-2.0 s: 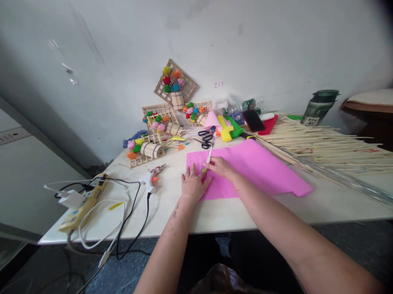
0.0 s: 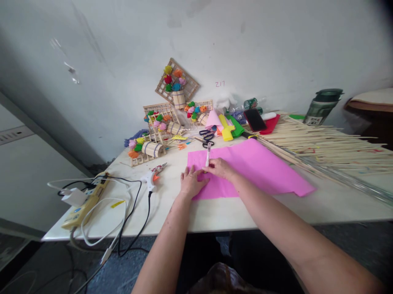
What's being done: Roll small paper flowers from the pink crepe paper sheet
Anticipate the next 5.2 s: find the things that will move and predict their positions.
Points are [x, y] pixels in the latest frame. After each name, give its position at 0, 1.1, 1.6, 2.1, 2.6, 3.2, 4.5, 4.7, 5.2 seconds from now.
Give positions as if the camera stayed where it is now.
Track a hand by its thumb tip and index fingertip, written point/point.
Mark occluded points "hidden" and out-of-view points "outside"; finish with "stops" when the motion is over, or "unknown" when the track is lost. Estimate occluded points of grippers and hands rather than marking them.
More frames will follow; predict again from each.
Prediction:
white pen: [208, 157] [208, 157] [208, 158] [208, 158] [219, 161] [213, 173] [223, 166] stops
small yellow round template: hidden hidden hidden hidden [205, 171] hidden [213, 170] stops
left hand: [210, 180]/[203, 170] [209, 180]/[202, 170] [209, 179]/[201, 169] [209, 180]/[202, 169] [209, 179]/[201, 169] [208, 179]/[199, 169] [216, 179]/[214, 171] stops
right hand: [204, 169]/[205, 168] [202, 169]/[205, 168] [201, 170]/[205, 169] [202, 169]/[205, 169] [210, 162]/[205, 160] [207, 170]/[201, 170] [215, 169]/[211, 166] [216, 164]/[212, 161] [215, 169]/[212, 164]

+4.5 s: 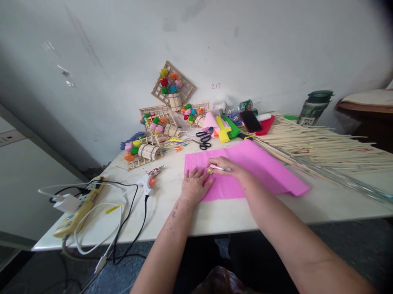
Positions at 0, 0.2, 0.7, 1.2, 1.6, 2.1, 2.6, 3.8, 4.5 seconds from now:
white pen: [220, 168] [221, 165] [219, 167] [219, 166] [220, 166] [219, 165] [219, 167] [216, 153] [212, 153]
right hand: [212, 171]/[207, 168] [213, 166]/[209, 163] [212, 171]/[209, 166] [212, 171]/[209, 166] [213, 171]/[209, 165] [212, 171]/[209, 165] [209, 162]/[210, 163] [207, 163]/[208, 166] [206, 166]/[208, 167]

